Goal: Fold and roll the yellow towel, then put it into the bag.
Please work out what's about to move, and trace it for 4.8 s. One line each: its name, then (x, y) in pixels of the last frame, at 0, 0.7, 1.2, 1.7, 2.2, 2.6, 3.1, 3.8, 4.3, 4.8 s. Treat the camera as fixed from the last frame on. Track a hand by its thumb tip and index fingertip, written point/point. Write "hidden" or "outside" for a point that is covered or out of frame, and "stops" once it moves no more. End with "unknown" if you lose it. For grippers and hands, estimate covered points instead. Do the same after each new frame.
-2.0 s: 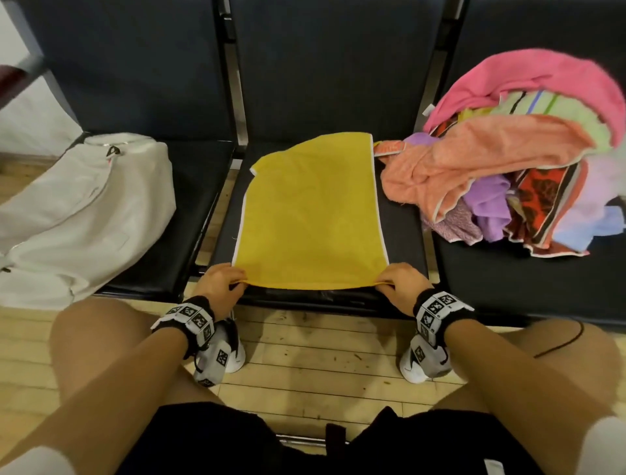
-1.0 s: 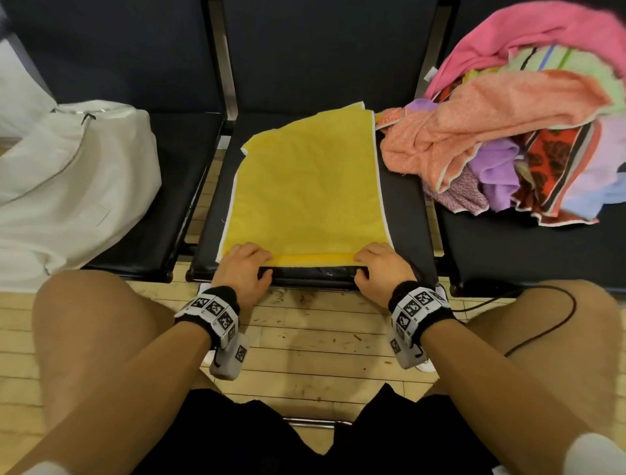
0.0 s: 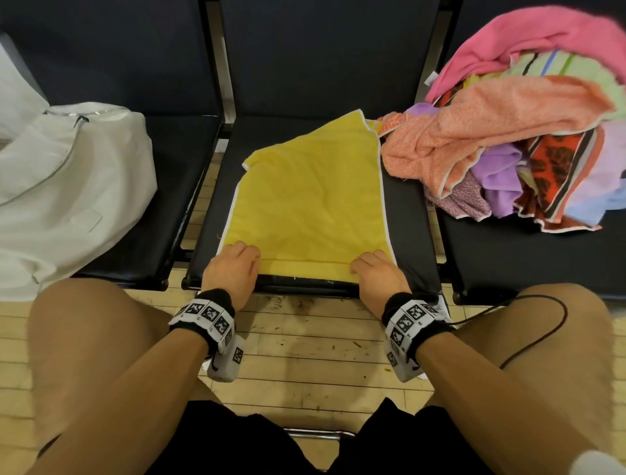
yellow towel: (311, 203) (313, 208) (313, 206) (314, 216) (315, 212) (314, 219) (315, 216) (316, 227) (313, 237) (314, 234)
left hand: (253, 260)/(257, 257) (254, 262)/(257, 250) (268, 270)/(262, 264) (256, 264)/(258, 252) (268, 278)/(263, 266) (259, 265)/(261, 252) (266, 269)/(265, 261) (276, 272)/(269, 267) (268, 269)/(268, 259) (279, 276)/(270, 263)
right hand: (371, 285)/(354, 276) (370, 270)/(359, 257) (364, 281)/(357, 268) (370, 272)/(358, 260) (362, 279)/(356, 267) (364, 271)/(357, 259) (363, 275)/(355, 264) (351, 280)/(351, 270) (360, 270)/(355, 256) (353, 279)/(351, 263)

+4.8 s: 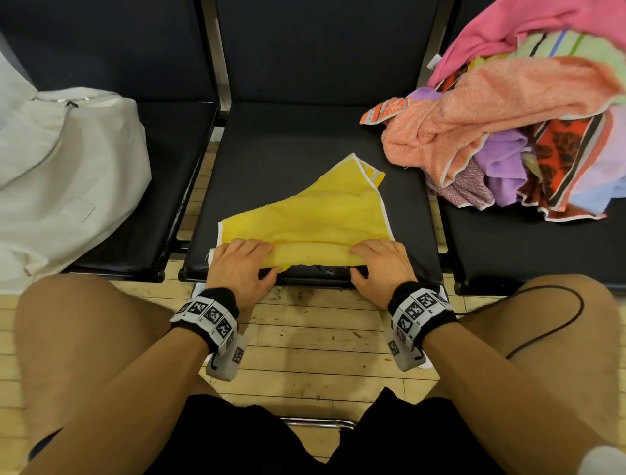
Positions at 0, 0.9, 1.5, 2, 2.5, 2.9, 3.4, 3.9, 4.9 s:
yellow towel: (313, 224) (313, 237) (312, 251) (314, 260) (311, 221) (317, 79) (308, 220) (311, 219) (308, 231)
left hand: (277, 267)/(269, 253) (272, 265)/(268, 253) (265, 250)/(264, 254) (267, 268)/(264, 258) (231, 183)/(237, 175) (207, 71)/(210, 51) (235, 264)/(253, 240) (255, 272)/(256, 240) (290, 255)/(289, 240)
right hand: (353, 269)/(351, 254) (353, 268)/(352, 252) (366, 265)/(358, 259) (362, 256)/(356, 249) (375, 187)/(373, 161) (428, 60)/(416, 14) (385, 265)/(366, 244) (373, 264)/(365, 246) (358, 255)/(351, 244)

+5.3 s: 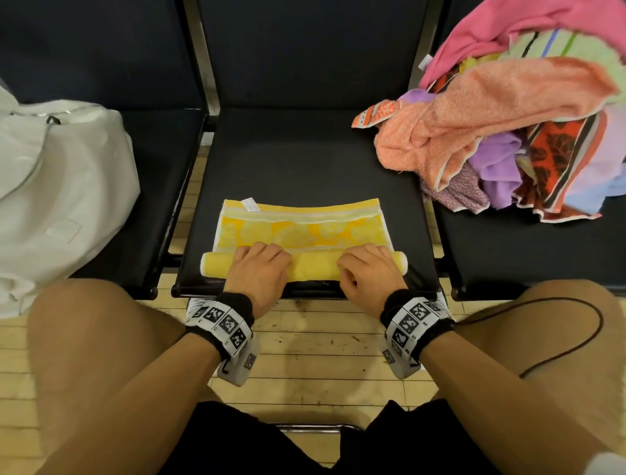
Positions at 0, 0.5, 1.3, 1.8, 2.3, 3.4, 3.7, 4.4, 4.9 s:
yellow towel: (304, 245) (307, 257) (307, 263) (306, 263) (305, 264) (271, 216) (197, 173) (64, 156) (40, 214)
left hand: (285, 268)/(287, 263) (289, 272)/(287, 253) (287, 271)/(282, 256) (276, 276)/(284, 262) (291, 277)/(278, 253) (224, 237)/(213, 215) (112, 195)/(106, 170) outside outside
right hand: (346, 276)/(342, 268) (350, 266)/(345, 257) (347, 262)/(341, 251) (344, 269)/(341, 261) (337, 270)/(341, 254) (332, 228)/(311, 194) (248, 170)/(219, 133) outside outside

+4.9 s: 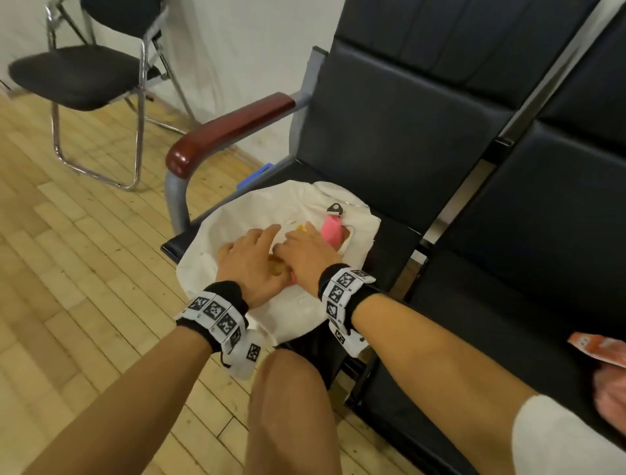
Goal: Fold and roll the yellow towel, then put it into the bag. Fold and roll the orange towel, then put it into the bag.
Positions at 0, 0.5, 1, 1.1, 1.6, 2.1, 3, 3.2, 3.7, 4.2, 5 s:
yellow towel: (282, 259) (324, 258) (297, 248) stops
orange towel: (608, 382) (608, 382) (608, 382) (608, 382) (608, 382) outside outside outside outside outside outside
left hand: (293, 268)/(278, 226) (318, 273)/(309, 248) (416, 271)/(403, 234) (454, 282)/(440, 243) outside outside outside outside (573, 284)/(582, 279) outside outside
right hand: (284, 263)/(277, 258) (355, 260)/(353, 239) (452, 276)/(456, 229) (488, 292)/(495, 241) outside outside outside outside outside outside outside

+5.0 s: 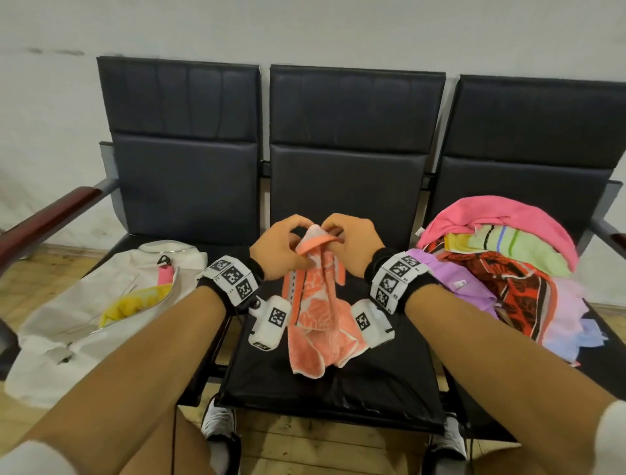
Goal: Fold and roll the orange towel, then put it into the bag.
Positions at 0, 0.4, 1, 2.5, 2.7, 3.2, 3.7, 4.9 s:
orange towel: (318, 306) (313, 298) (316, 278) (317, 321) (317, 322) (322, 329) (323, 328) (323, 335)
left hand: (316, 263)/(315, 234) (271, 245)/(277, 243) (267, 193)/(277, 192) (266, 381)/(273, 371) (266, 388)/(273, 374) (271, 387)/(257, 396) (308, 410)/(306, 396) (292, 391)/(288, 389)
right hand: (329, 242)/(321, 234) (362, 233)/(354, 237) (387, 195)/(390, 199) (386, 384)/(380, 383) (385, 387)/(379, 389) (385, 390)/(387, 378) (372, 404)/(365, 391) (364, 409)/(358, 398)

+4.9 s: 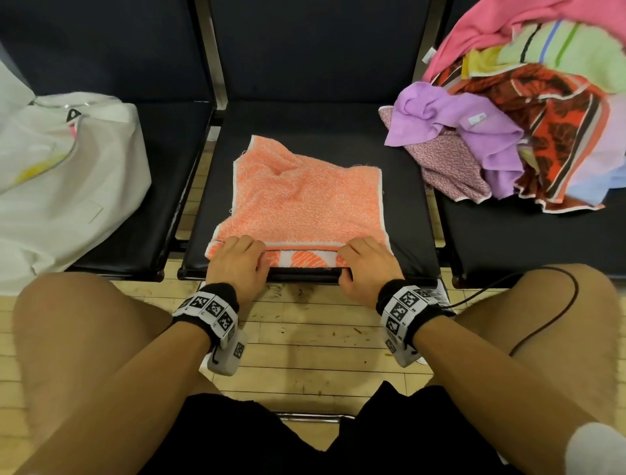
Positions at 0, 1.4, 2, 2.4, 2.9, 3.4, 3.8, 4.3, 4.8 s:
orange towel: (307, 208) (309, 219) (309, 215) (312, 228) (311, 223) (311, 239) (311, 235) (312, 232) (301, 121)
left hand: (263, 259)/(261, 257) (262, 255)/(265, 241) (261, 257)/(266, 243) (260, 253)/(263, 240) (273, 256)/(270, 246) (265, 249)/(266, 241) (278, 260)/(270, 244) (271, 215)/(254, 205) (179, 29)/(192, 20)
right hand: (348, 270)/(342, 260) (356, 255)/(349, 246) (360, 263)/(347, 246) (357, 254)/(353, 240) (351, 256)/(354, 247) (354, 256)/(354, 249) (347, 266)/(349, 256) (367, 211)/(363, 200) outside

